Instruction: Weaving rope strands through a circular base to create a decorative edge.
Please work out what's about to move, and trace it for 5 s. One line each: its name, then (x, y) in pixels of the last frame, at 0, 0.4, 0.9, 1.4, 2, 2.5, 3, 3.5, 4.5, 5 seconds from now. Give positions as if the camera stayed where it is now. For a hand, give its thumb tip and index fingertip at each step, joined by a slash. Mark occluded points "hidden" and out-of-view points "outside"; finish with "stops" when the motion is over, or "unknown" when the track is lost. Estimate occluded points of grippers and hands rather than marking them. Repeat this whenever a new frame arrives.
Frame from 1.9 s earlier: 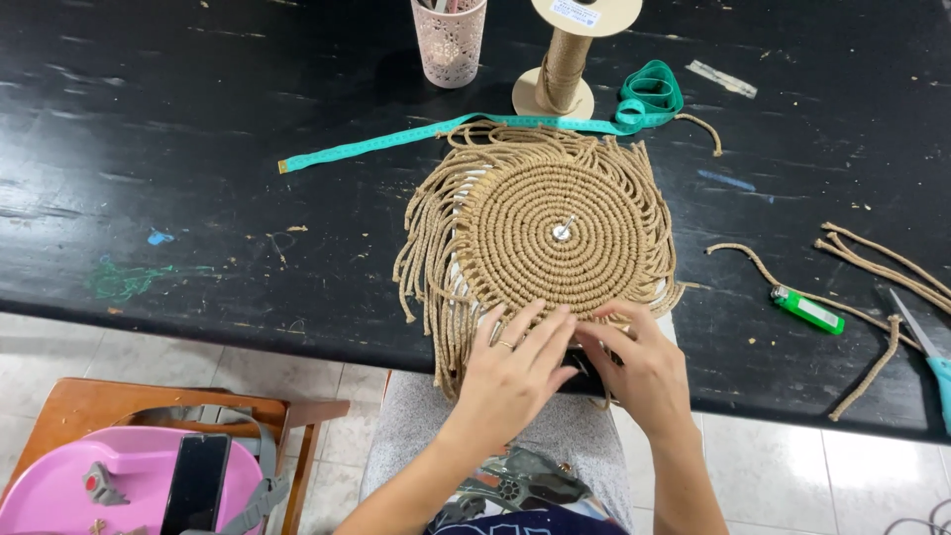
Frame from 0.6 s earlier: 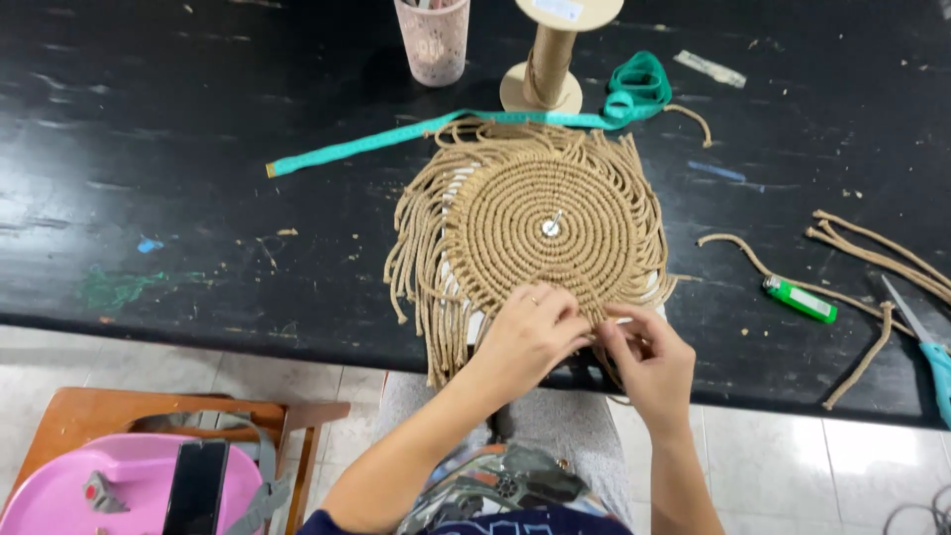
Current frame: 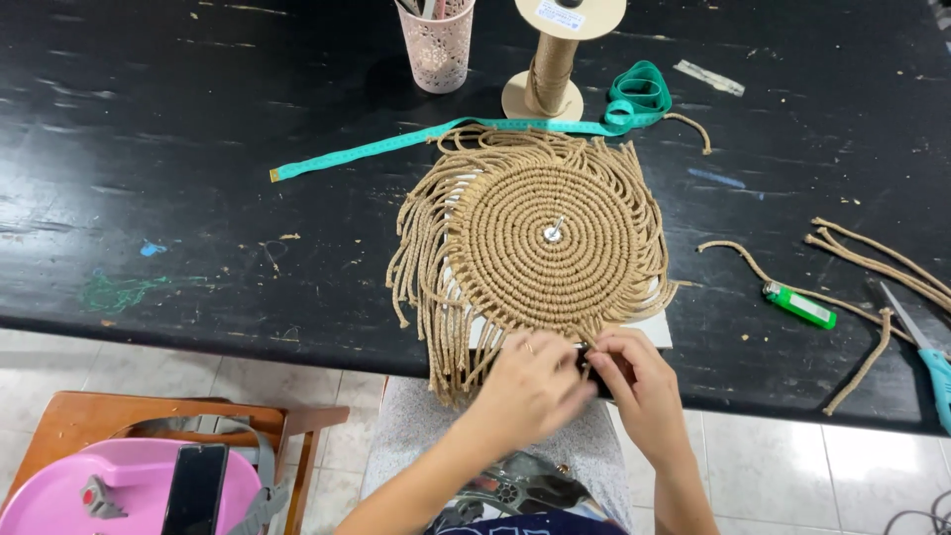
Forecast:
tan rope strands: (585, 346) (589, 346) (588, 338) (574, 335) (586, 330) (587, 328) (578, 331) (579, 335) (567, 338) (563, 333)
left hand: (596, 391)/(571, 378) (590, 360)/(573, 345) (545, 330)/(561, 326) (551, 342)/(549, 343) (564, 328)/(580, 323) (582, 319)/(576, 319) (577, 334)/(565, 332) (581, 343)/(571, 332) (554, 363)/(544, 365) (568, 367)/(551, 349)
right hand: (597, 357)/(591, 352) (599, 352)/(589, 333) (606, 349)/(599, 334) (576, 327)/(581, 320) (607, 328)/(588, 326) (592, 336)/(593, 323) (584, 341)/(583, 339) (586, 341)/(580, 338) (577, 326)/(586, 330) (574, 334)/(567, 324)

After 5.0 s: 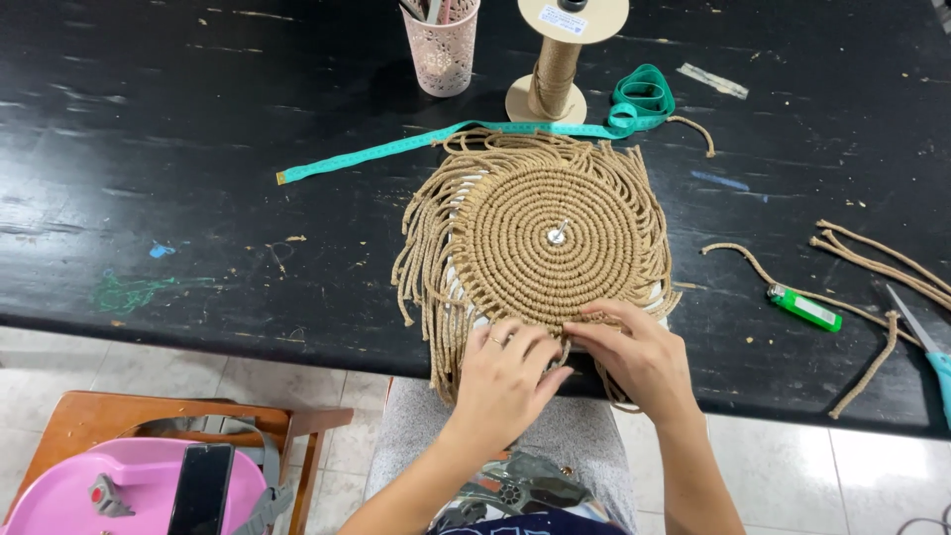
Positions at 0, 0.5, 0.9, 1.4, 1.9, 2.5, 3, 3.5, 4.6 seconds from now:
tan rope strands: (566, 334) (583, 335) (596, 348) (596, 355) (610, 351) (603, 324) (594, 331) (588, 334) (587, 335)
left hand: (571, 369)/(554, 350) (573, 325)/(562, 304) (590, 403)/(586, 349) (591, 403)/(583, 351) (600, 368)/(620, 354) (593, 330)/(585, 317) (590, 323)/(587, 318) (592, 342)/(583, 333) (566, 330)/(570, 334)
right hand: (576, 336)/(570, 326) (586, 347)/(606, 319) (600, 361)/(608, 362) (594, 377)/(612, 370) (623, 334)/(613, 328) (610, 324)/(610, 317) (595, 340)/(592, 328) (597, 340)/(594, 342) (594, 331)/(596, 320)

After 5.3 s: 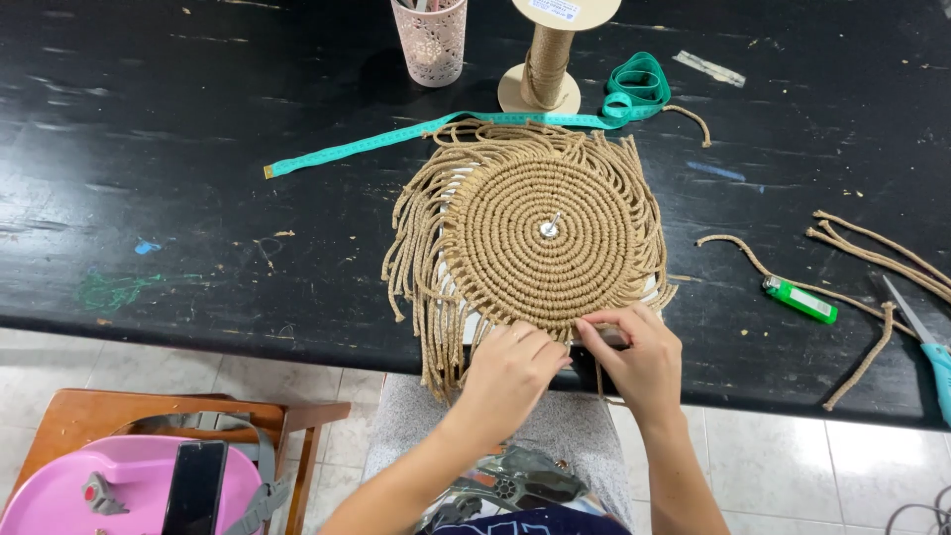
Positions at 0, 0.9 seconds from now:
left hand: (569, 359)/(555, 361) (581, 324)/(574, 317)

